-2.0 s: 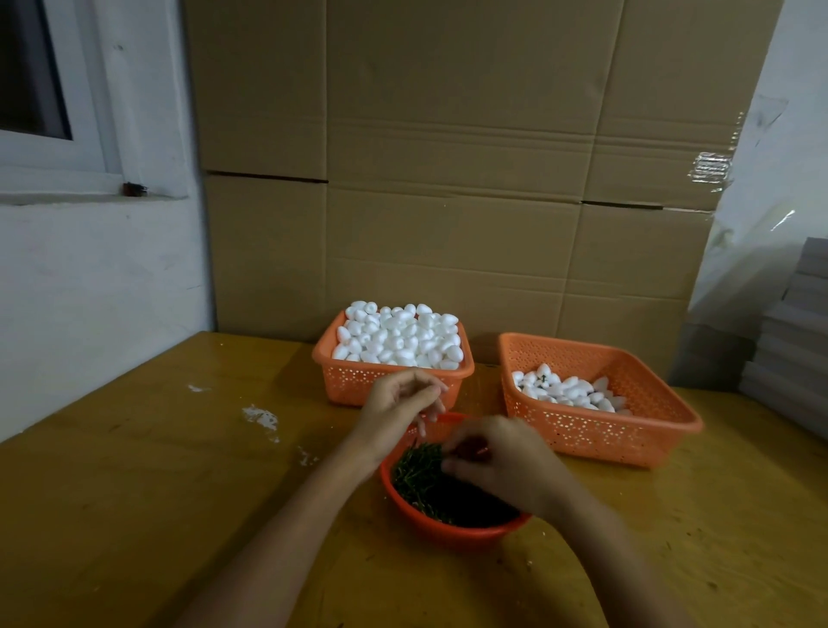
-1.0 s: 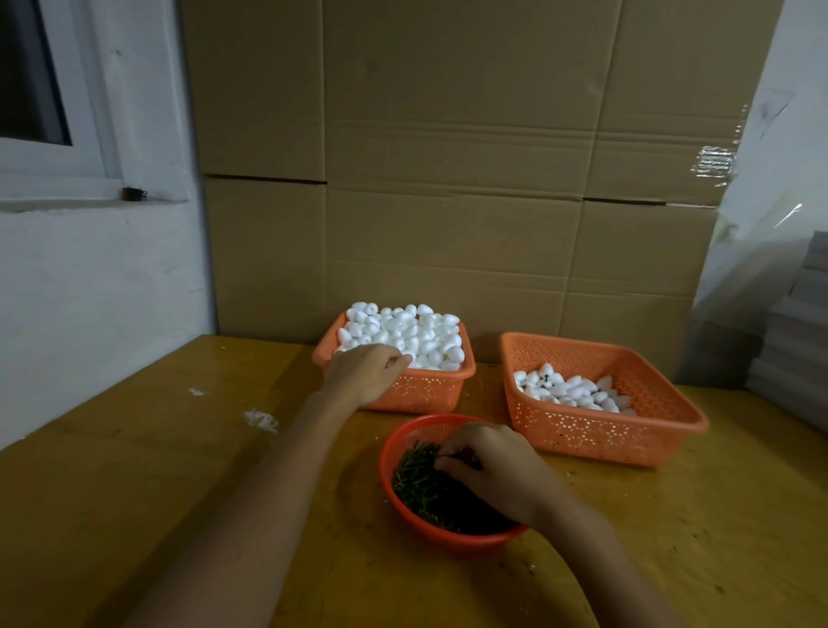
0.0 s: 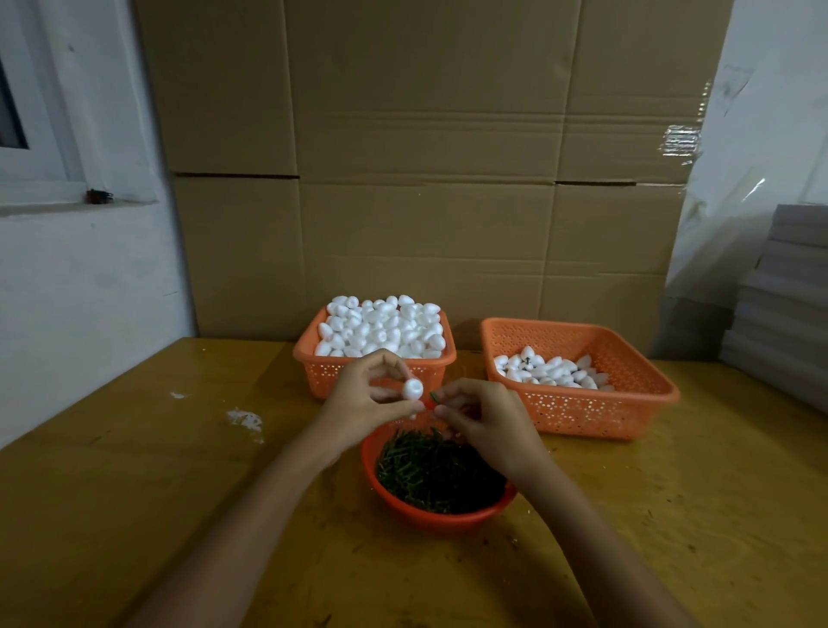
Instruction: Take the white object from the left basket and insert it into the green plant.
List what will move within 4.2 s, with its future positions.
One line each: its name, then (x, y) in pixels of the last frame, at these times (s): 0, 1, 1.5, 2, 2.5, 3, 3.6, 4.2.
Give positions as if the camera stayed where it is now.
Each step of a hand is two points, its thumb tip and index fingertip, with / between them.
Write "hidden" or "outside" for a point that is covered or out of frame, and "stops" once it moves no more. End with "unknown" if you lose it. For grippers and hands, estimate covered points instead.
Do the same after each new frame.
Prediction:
small green plant stem: (435, 399) (443, 398) (441, 411) (443, 415) hidden hidden hidden hidden
left hand: (426, 407)/(409, 382) (412, 385)/(418, 367) (415, 397)/(411, 368) (419, 401)/(409, 380) (414, 397)/(406, 364) (413, 396)/(407, 375) (414, 407)/(405, 383) (412, 407)/(406, 385)
right hand: (437, 409)/(435, 400) (442, 407)/(449, 404) (438, 415)/(445, 409) (431, 422)/(440, 419) (429, 424)/(439, 421) (431, 424)/(441, 421) (429, 424)/(439, 423) (422, 426)/(432, 422)

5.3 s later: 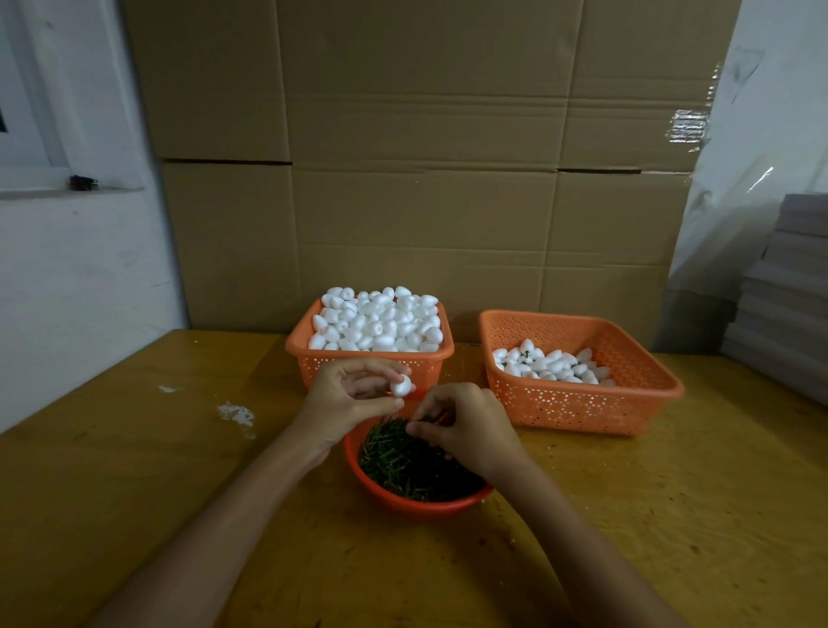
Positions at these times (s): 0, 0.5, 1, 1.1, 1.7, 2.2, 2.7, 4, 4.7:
white foam egg: (401, 386) (401, 388) (404, 390) (405, 390) (404, 390) (403, 395) (405, 397) (404, 394) (429, 374)
small green plant stem: hidden (421, 398) (434, 381) (429, 385) hidden hidden hidden hidden hidden
small green plant stem: hidden hidden hidden hidden hidden hidden hidden (422, 399) (446, 381)
left hand: (406, 405)/(404, 380) (412, 400)/(404, 367) (412, 408)/(401, 368) (411, 408)/(401, 368) (407, 404)/(404, 370) (405, 411)/(404, 376) (405, 410)/(407, 383) (407, 407)/(407, 377) (419, 395)/(415, 350)
right hand: (409, 423)/(416, 421) (429, 396)/(424, 397) (442, 385)/(442, 373) (441, 388)/(441, 381) (412, 451)/(405, 436) (415, 438)/(415, 432) (422, 434)/(417, 427) (431, 402)/(426, 397) (450, 388)/(454, 380)

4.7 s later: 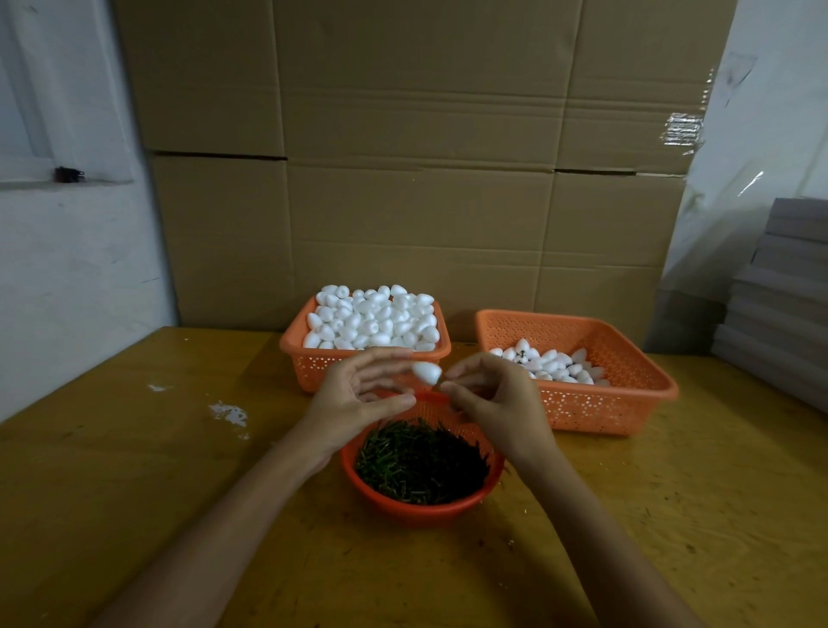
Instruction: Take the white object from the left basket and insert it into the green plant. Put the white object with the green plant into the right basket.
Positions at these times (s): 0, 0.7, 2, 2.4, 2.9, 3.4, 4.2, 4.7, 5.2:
white foam egg: hidden hidden hidden hidden hidden (359, 319) (386, 363) (366, 391) (377, 384)
left hand: (416, 395)/(412, 349) (412, 394)/(409, 372) (382, 352)/(395, 334) (387, 329)/(376, 328) (376, 354)/(369, 357) (369, 327)/(376, 328) (396, 333)/(389, 323) (363, 320)/(390, 378) (379, 382)/(389, 366)
right hand: (447, 388)/(451, 380) (535, 360)/(538, 351) (388, 472)/(380, 450) (385, 472)/(377, 458) (381, 470)/(374, 455) stops

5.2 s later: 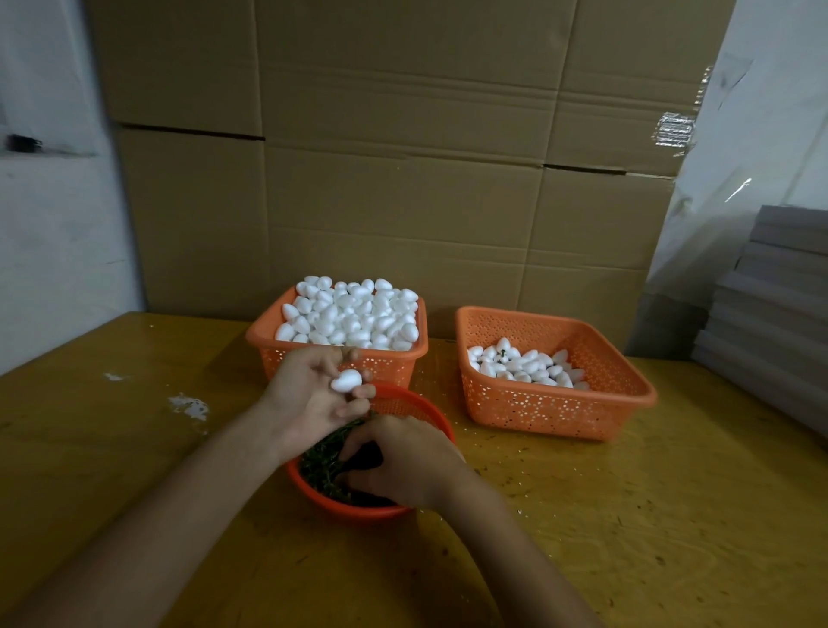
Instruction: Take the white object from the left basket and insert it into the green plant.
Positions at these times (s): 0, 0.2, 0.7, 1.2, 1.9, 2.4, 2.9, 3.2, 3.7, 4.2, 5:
white foam egg: (345, 381) (356, 373) (376, 350) (373, 349) (371, 356) (376, 365) (385, 365) (389, 364) (378, 351) (362, 333) (359, 341)
left hand: (348, 379)/(360, 362) (356, 388)/(359, 364) (377, 341)/(394, 347) (380, 358)/(388, 331) (378, 375)/(373, 345) (386, 388)/(386, 361) (395, 380)/(404, 360) (395, 368)/(400, 352) (380, 346)/(380, 335) (358, 328)/(361, 309) (350, 341)/(350, 318)
right hand: (342, 472)/(340, 457) (340, 472)/(340, 456) (341, 471)/(340, 455) (341, 472)/(340, 454) (340, 472)/(341, 455) (341, 473)/(340, 456) (342, 469)/(339, 453) (338, 465)/(342, 453) (354, 432)/(344, 431) (368, 412)/(366, 421) (401, 364)/(390, 377)

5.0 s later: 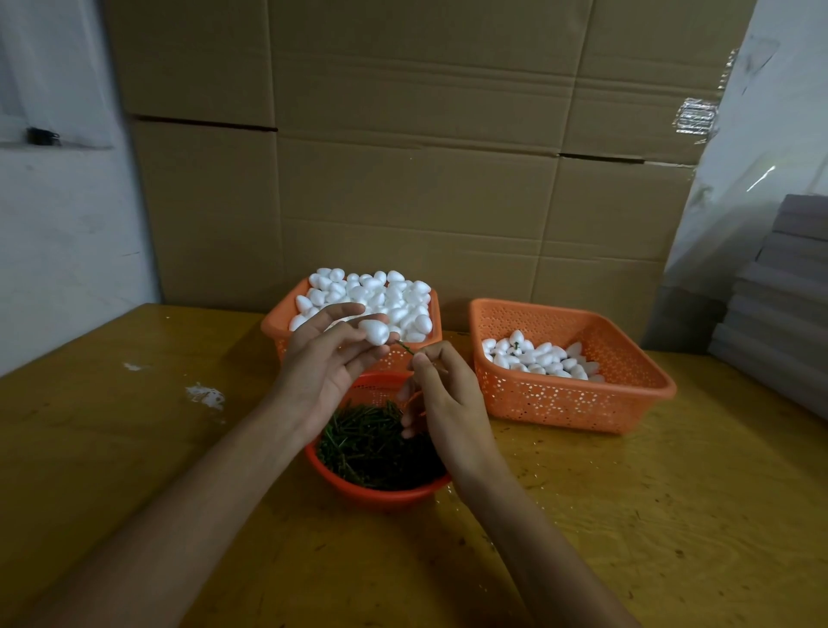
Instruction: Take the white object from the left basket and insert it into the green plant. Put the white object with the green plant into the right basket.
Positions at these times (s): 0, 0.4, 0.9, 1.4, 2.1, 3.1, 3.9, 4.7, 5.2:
white foam egg: (374, 331) (379, 335) (393, 340) (399, 344) (401, 353) (413, 341) (537, 346) hidden hidden
small green plant stem: (402, 344) (398, 350) (406, 355) (408, 360) hidden hidden hidden hidden hidden
left hand: (366, 332)/(366, 309) (373, 333)/(373, 314) (393, 342)/(394, 321) (397, 343)/(402, 322) (402, 352)/(407, 333) (404, 348)/(408, 319) (390, 340)/(399, 333) (380, 335)/(388, 341) (386, 342)/(392, 353)
right hand: (417, 355)/(406, 368) (411, 357)/(399, 369) (411, 361)/(400, 371) (412, 364)/(403, 374) (403, 371)/(398, 384) (417, 363)/(409, 368) (536, 352)/(531, 369) (351, 456)/(350, 426) (343, 455)/(358, 433)

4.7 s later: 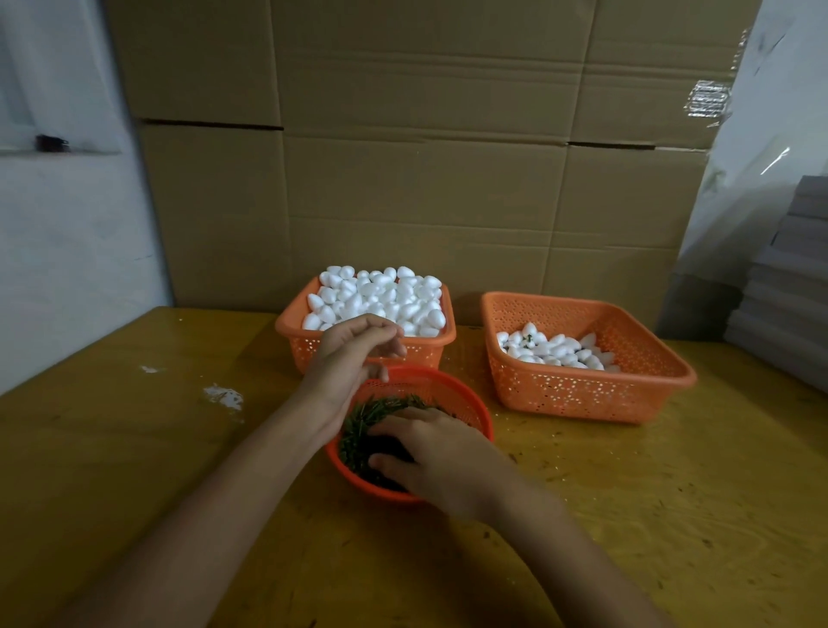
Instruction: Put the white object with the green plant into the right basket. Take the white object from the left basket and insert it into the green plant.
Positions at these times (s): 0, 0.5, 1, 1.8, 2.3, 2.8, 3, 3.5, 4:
white foam egg: hidden hidden hidden hidden (376, 305) (398, 318) (403, 332) (406, 338) (405, 344)
left hand: (396, 330)/(404, 336) (402, 338)/(408, 348) (395, 332)/(401, 335) (389, 332)/(380, 340) (386, 314)/(378, 297) (394, 321)/(398, 304) (396, 334)/(409, 316) (400, 338)/(411, 318) (403, 343)/(410, 328)

